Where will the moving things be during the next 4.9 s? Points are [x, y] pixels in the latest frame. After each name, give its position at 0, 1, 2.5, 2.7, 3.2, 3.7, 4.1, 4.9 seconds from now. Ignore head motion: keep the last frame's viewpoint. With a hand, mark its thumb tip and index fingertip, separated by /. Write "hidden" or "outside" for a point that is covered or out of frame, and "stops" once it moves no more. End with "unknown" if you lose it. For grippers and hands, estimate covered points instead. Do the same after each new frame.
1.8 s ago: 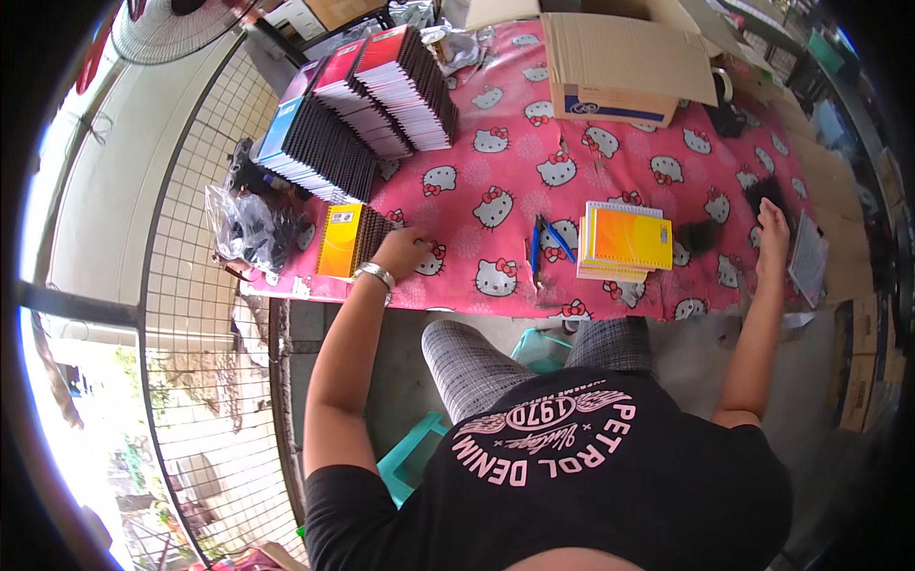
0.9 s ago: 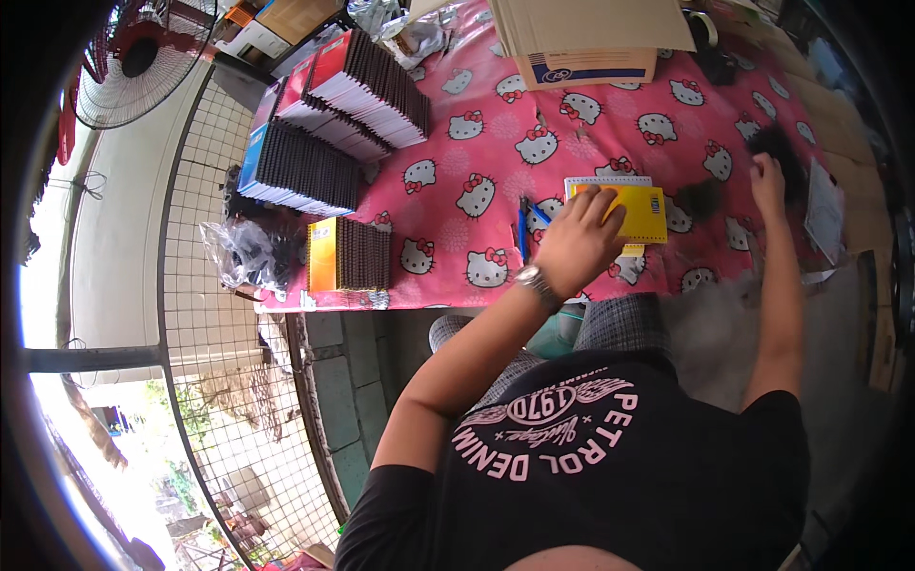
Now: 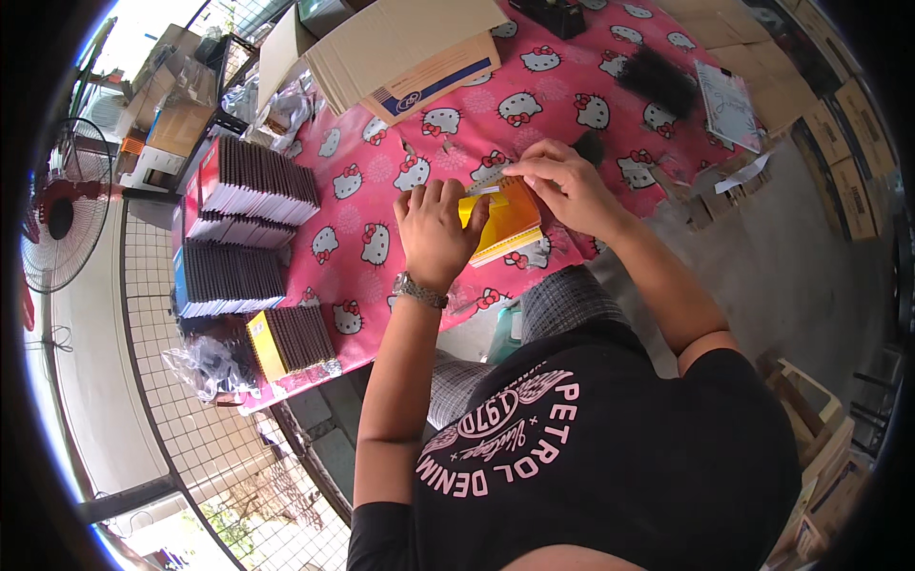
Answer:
dark green rubber pad: [589, 147] [589, 147] [504, 147] [567, 148] [580, 151] stops
small yellow notebook: [472, 204] [451, 210] [479, 204] [480, 194] [468, 194] [389, 186] [354, 256] hidden
stack of yellow unbound notebooks: [503, 223] [503, 223] [503, 223] [503, 223] [503, 223] [503, 223] [503, 223] [478, 210]
black spiral coil: [493, 178] [495, 200] [481, 197] [475, 180] [443, 201] [377, 194] [335, 254] hidden
left hand: [477, 196]/[460, 195] [497, 211]/[493, 195] [459, 207]/[444, 193] [441, 203]/[435, 192] [444, 210]/[440, 197] [385, 243]/[375, 235] [345, 290]/[336, 286] [487, 172]/[479, 183]
right hand: [530, 177]/[510, 166] [504, 202]/[500, 175] [502, 171]/[499, 151] [549, 146]/[561, 114] [451, 192]/[454, 188] [384, 251]/[391, 244] [367, 294]/[367, 287] [523, 213]/[507, 175]

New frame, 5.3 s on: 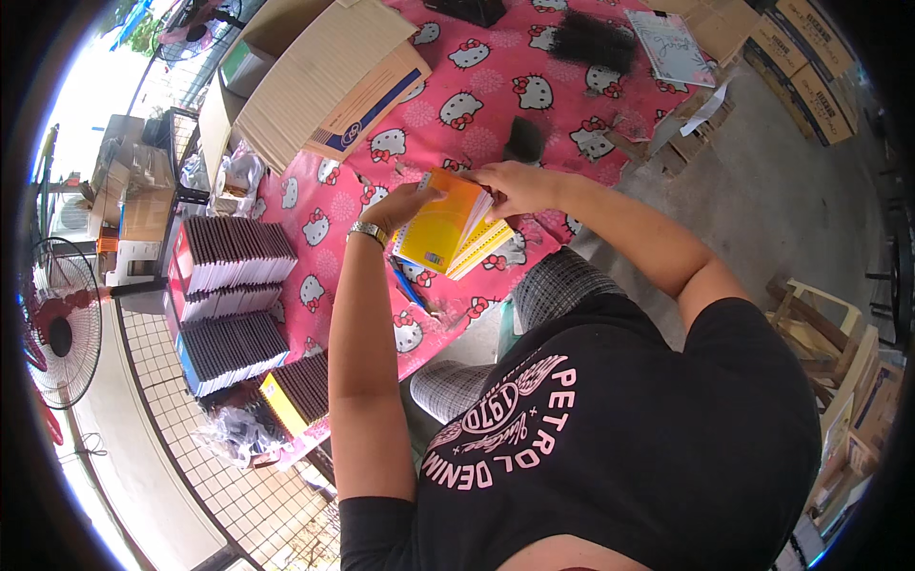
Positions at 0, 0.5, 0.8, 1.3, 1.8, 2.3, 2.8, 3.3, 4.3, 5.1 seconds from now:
blue-handled pliers: [410, 288] [402, 280] [398, 277] [403, 197] [594, 168] [571, 180] stops
small yellow notebook: hidden [414, 210] [444, 226] [456, 234] [446, 225] [446, 222] [422, 234] [417, 238] [419, 232] [428, 240]
stack of yellow unbound notebooks: [442, 223] [412, 225] [448, 235] [473, 233] stops
black spiral coil: hidden hidden hidden hidden hidden hidden [477, 188] [470, 207] [468, 201] hidden
left hand: [445, 193]/[444, 198] [376, 213]/[394, 198] [401, 278]/[383, 285] [412, 243]/[407, 220] [478, 254]/[471, 230] [446, 244]/[447, 222] [441, 224]/[438, 208] [464, 207]/[443, 212] [466, 208]/[448, 208] [452, 226]/[440, 208]
right hand: [494, 221]/[460, 177] [447, 204]/[468, 167] [453, 202]/[462, 159] [423, 177]/[425, 140] [526, 197]/[532, 165] [581, 60]/[584, 55] [485, 183]/[469, 176] [482, 194]/[458, 192] [473, 199]/[457, 195] [463, 229]/[460, 195]

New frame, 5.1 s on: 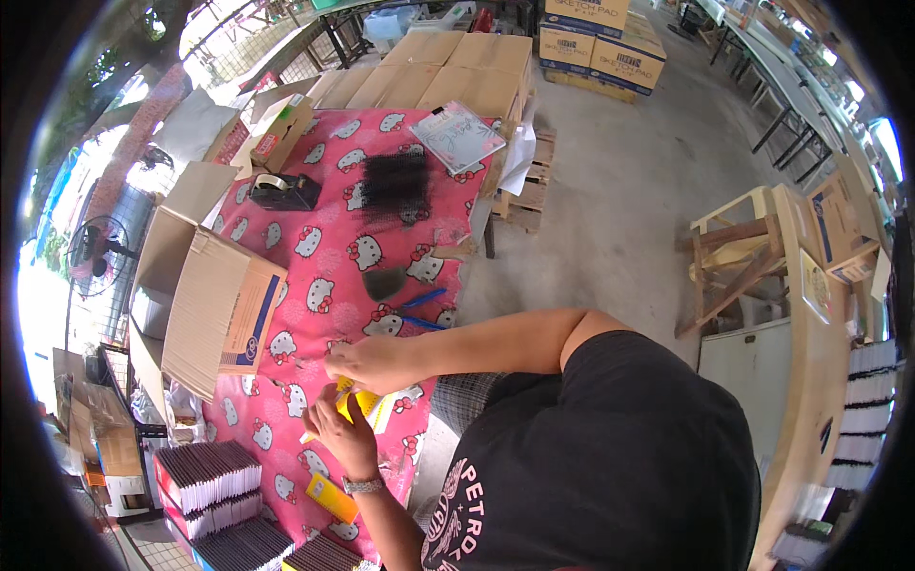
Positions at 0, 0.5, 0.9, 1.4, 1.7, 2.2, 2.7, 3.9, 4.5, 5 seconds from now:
dark green rubber pad: [383, 283] [382, 272] [380, 266] [334, 372] [329, 357] [324, 368] [320, 375] [312, 367] [385, 286] [385, 286]
small yellow notebook: [337, 414] [333, 413] [341, 398] [341, 402] [339, 400] [339, 399] [339, 395] [337, 390] [319, 378] [322, 376]
black spiral coil: hidden hidden [359, 377] [351, 384] [343, 384] [343, 383] [336, 383] [328, 385] [303, 374] [309, 375]
left hand: [349, 396]/[332, 387] [342, 399]/[340, 394] [352, 391]/[331, 396] [353, 390]/[333, 393] [345, 393]/[329, 397] [348, 395]/[332, 394] [328, 403]/[314, 397] [319, 406]/[303, 401] [311, 402]/[310, 408] [310, 402]/[310, 404]
right hand: [353, 395]/[338, 373] [344, 323]/[358, 286] [384, 280]/[375, 254] [356, 358]/[345, 370] [347, 350]/[336, 353] [346, 360]/[329, 359] [335, 375]/[316, 374] [325, 372]/[321, 367] [403, 317]/[384, 282] [433, 322]/[414, 277]

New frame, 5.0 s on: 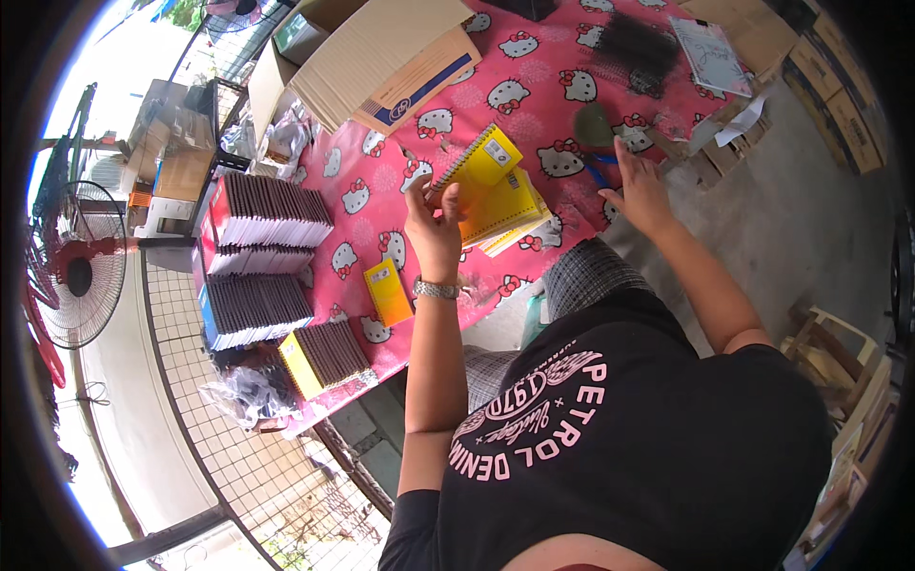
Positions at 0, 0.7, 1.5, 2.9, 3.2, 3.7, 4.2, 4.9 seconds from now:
blue-handled pliers: [598, 168] [482, 210] [467, 231] [578, 194] stops
small yellow notebook: [479, 164] [481, 166] [473, 177] [389, 288] stops
small yellow notebook: [503, 208] hidden hidden [486, 203] [459, 203] stops
black spiral coil: hidden hidden hidden hidden [516, 176] [514, 183] [516, 175] [518, 195]
left hand: [446, 184]/[441, 186] [444, 189]/[445, 193] [436, 208]/[437, 205] [506, 231]/[506, 216] [482, 204]/[483, 188] [491, 193]/[487, 185] [494, 190]/[492, 181] [505, 195]/[502, 184]
right hand: [602, 191]/[616, 139] [514, 234]/[493, 183] [492, 253]/[476, 204] [596, 96]/[587, 84] [526, 177]/[510, 163] [520, 184]/[510, 175] [515, 183]/[510, 170] [588, 151]/[561, 121]

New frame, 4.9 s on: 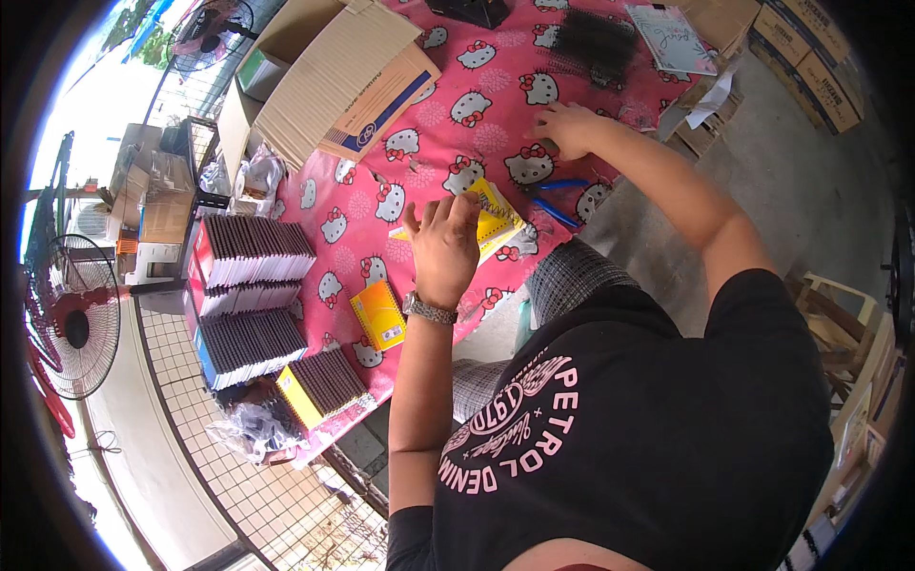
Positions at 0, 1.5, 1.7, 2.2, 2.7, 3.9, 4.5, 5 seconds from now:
blue-handled pliers: [552, 198] [552, 198] [552, 198] [552, 198] [552, 198] [431, 272] [547, 193] [540, 190]
dark green rubber pad: [552, 143] [465, 185] [455, 189] [453, 191] [444, 185] [524, 133] stops
small yellow notebook: [437, 223] [446, 225] [441, 222] [453, 218] [458, 224] [450, 205] [372, 313] [372, 313]
black spiral coil: [489, 208] [471, 211] [452, 209] [455, 208] [459, 217] [445, 196] hidden hidden
left hand: [476, 210]/[472, 200] [461, 223]/[438, 208] [429, 227]/[412, 212] [434, 225]/[426, 216] [433, 229]/[423, 218] [424, 240]/[423, 226] [374, 341]/[362, 342] [479, 252]/[479, 237]
right hand: [558, 154]/[528, 127] [468, 185]/[451, 195] [464, 204]/[449, 199] [451, 200]/[441, 197] [440, 207]/[431, 209] [471, 272]/[449, 235] [554, 181]/[549, 162] [576, 70]/[567, 59]

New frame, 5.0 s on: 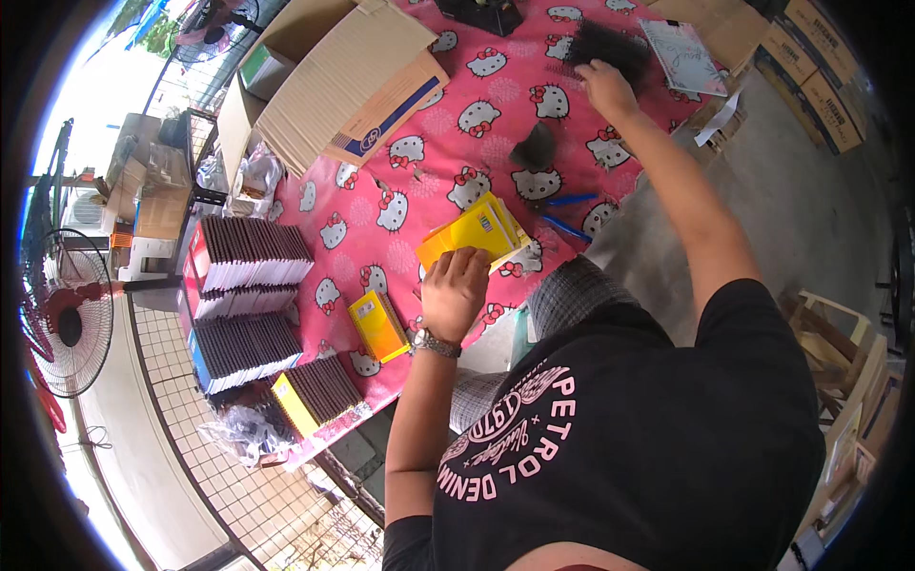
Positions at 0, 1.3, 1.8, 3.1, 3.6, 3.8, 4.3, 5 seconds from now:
blue-handled pliers: [563, 213] [563, 213] [563, 213] [563, 213] [563, 213] [563, 213] [463, 288] [554, 208]
dark green rubber pad: [535, 148] [535, 148] [535, 148] [463, 215] [478, 180] [522, 144] stops
small yellow notebook: [465, 237] [443, 238] [443, 244] [458, 236] [458, 233] [467, 224] [467, 207] [375, 322]
black spiral coil: hidden [481, 218] [493, 232] [462, 228] [459, 226] [459, 215] [450, 206] hidden
left hand: [483, 268]/[483, 254] [479, 230]/[466, 221] [483, 239]/[475, 222] [440, 244]/[430, 228] [438, 242]/[428, 228] [433, 237]/[426, 226] [432, 249]/[431, 239] [350, 295]/[351, 293]
right hand: [586, 84]/[578, 72] [483, 231]/[484, 211] [490, 206]/[490, 192] [479, 213]/[460, 204] [493, 192]/[478, 173] [532, 175]/[534, 132] [494, 288]/[480, 246] [559, 207]/[555, 179]

